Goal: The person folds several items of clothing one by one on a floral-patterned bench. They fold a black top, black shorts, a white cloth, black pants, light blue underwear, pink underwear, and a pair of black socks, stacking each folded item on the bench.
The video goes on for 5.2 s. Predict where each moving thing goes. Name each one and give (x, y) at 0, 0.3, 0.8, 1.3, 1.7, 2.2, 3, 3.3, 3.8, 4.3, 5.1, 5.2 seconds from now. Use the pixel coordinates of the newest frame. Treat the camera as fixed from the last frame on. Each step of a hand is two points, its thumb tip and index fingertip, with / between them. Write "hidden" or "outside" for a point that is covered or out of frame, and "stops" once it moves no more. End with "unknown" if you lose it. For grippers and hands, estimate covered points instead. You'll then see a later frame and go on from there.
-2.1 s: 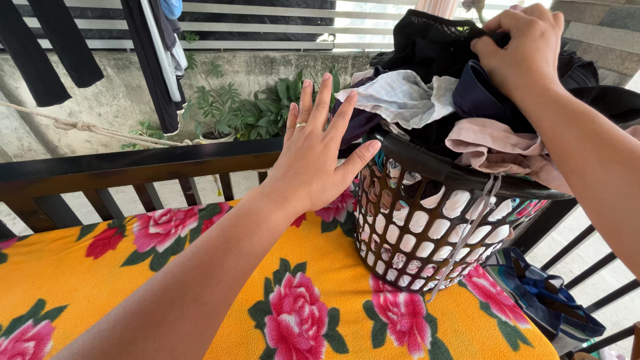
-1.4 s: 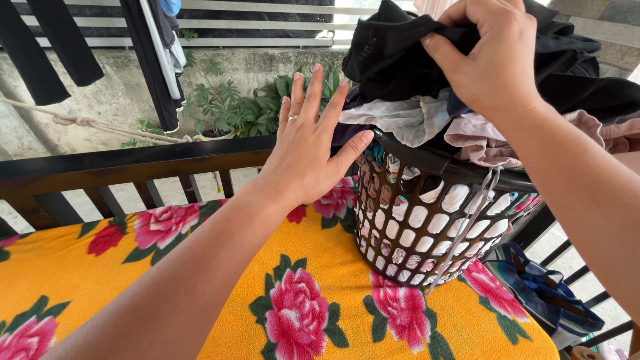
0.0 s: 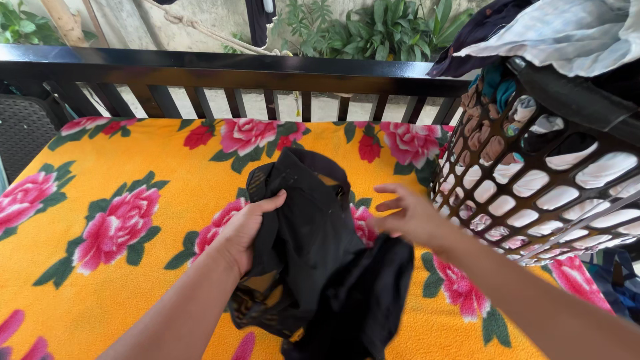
black hook-front top: (298, 235) (292, 240) (258, 253) (262, 254) (252, 249) (218, 166) (264, 246) (258, 239) (271, 243) (282, 239) (271, 230) (271, 228)
left hand: (288, 189)/(304, 198) (264, 182)/(277, 192) (201, 203)/(216, 208) (210, 231)/(202, 209) (237, 198)/(229, 202) (171, 163)/(192, 150) (219, 243)/(210, 244) (213, 216)/(228, 227) (216, 237)/(218, 243) (235, 227)/(238, 232) (209, 269)/(195, 248) (206, 273)/(195, 250)
right hand: (371, 222)/(377, 194) (341, 224)/(340, 213) (314, 226)/(341, 211) (326, 254)/(360, 210) (316, 215)/(321, 207) (296, 236)/(265, 217) (327, 241)/(331, 238) (319, 240)/(317, 243) (330, 250)/(323, 263) (334, 233)/(326, 244) (344, 256)/(357, 242) (350, 257)/(359, 245)

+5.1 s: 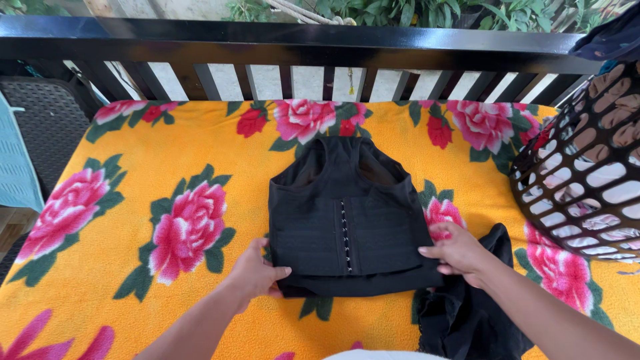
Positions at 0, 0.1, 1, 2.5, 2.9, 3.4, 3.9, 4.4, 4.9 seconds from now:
black hook-front top: (345, 222) (346, 220) (352, 174) (348, 202) (337, 202) (373, 194) (376, 198) (331, 183) (221, 139)
left hand: (292, 268)/(266, 243) (288, 272)/(267, 245) (275, 153)/(280, 167) (280, 169)/(275, 173) (294, 198)/(287, 193) (354, 172)/(358, 159) (359, 190)/(349, 193) (307, 182)/(298, 173) (188, 143)/(191, 131)
right hand: (423, 248)/(430, 231) (431, 250)/(435, 235) (428, 156)/(432, 165) (422, 156)/(436, 139) (344, 183)/(344, 179) (392, 173)/(390, 167) (396, 183)/(404, 189) (360, 175)/(354, 161) (252, 137)/(247, 125)

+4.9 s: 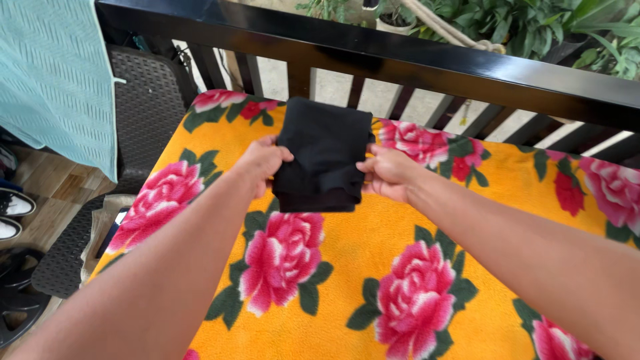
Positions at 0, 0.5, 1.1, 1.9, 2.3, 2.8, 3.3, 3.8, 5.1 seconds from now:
black hook-front top: (320, 155) (308, 139) (300, 137) stops
black lace-trimmed shorts: outside outside outside outside outside (575, 300) outside outside (513, 252)
left hand: (291, 156)/(292, 142) (282, 146)/(280, 124) (340, 152)/(341, 135) outside (527, 295)/(525, 290) (486, 233)/(486, 225) (449, 269)/(443, 265) (580, 258)/(574, 252) (455, 270)/(457, 247)
right hand: (358, 162)/(352, 146) (337, 148)/(347, 132) (406, 172)/(399, 159) outside outside (606, 299)/(585, 259) (541, 307)/(541, 307) outside/(580, 280) (559, 270)/(562, 258)

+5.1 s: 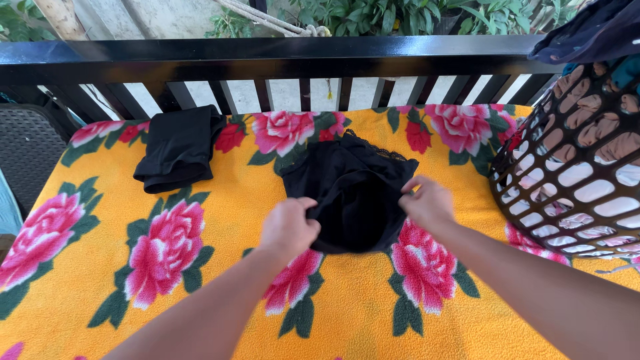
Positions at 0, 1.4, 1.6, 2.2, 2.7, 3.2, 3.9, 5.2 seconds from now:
black lace-trimmed shorts: (350, 195) (365, 231) (360, 231) (368, 201) (365, 187) (367, 190) (357, 195) (342, 172)
left hand: (310, 223)/(313, 204) (300, 226)/(308, 214) (296, 280)/(319, 260) (294, 192)/(291, 189) (292, 167)/(287, 178) (348, 185)/(346, 158) (343, 215)/(348, 197) (336, 171)/(328, 132)
right hand: (402, 201)/(405, 191) (421, 195)/(423, 182) (442, 256)/(417, 251) (443, 197)/(449, 202) (428, 168)/(435, 178) (389, 170)/(394, 144) (369, 182)/(370, 162) (370, 176)/(359, 142)

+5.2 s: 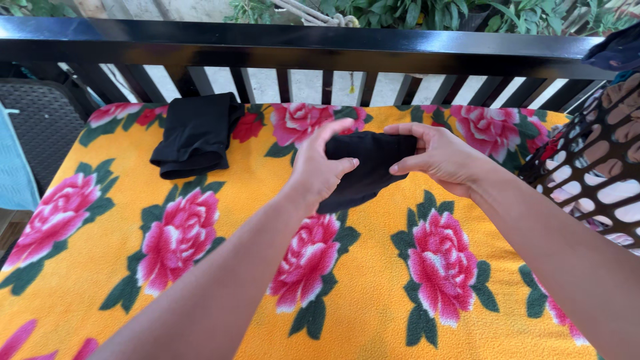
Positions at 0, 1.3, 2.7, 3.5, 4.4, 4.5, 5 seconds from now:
black lace-trimmed shorts: (365, 165) (202, 125) (193, 123) stops
white cloth: hidden hidden hidden outside outside outside (403, 164)
left hand: (359, 164)/(353, 122) (186, 115)/(183, 101) (311, 77)/(295, 32) outside outside outside (403, 115)/(417, 129)
right hand: (394, 171)/(383, 134) (224, 128)/(231, 109) (317, 93)/(331, 64) outside unknown

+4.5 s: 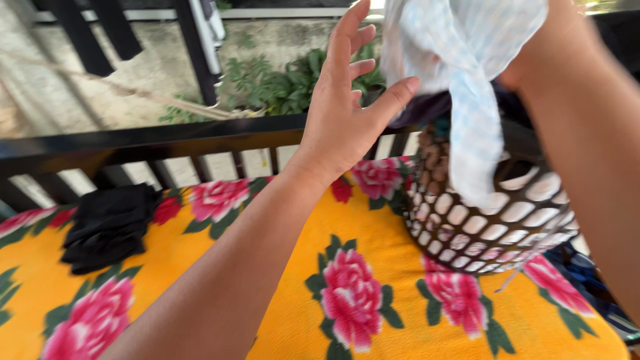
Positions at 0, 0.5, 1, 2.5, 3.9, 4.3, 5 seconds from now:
white cloth: (465, 65) (265, 217) (259, 235) (291, 281) (275, 276) (285, 281) (290, 279)
left hand: (405, 91)/(365, 22) (267, 182)/(287, 190) (203, 185)/(209, 179) (193, 246)/(190, 248) (193, 284)/(190, 292) (207, 262)/(197, 262) (183, 254)/(175, 257)
right hand: (444, 22)/(437, 2) (287, 186)/(275, 169) (302, 207)/(301, 182) (337, 235)/(347, 236) (342, 256)/(351, 255) (326, 228)/(337, 236) (334, 222)/(351, 223)

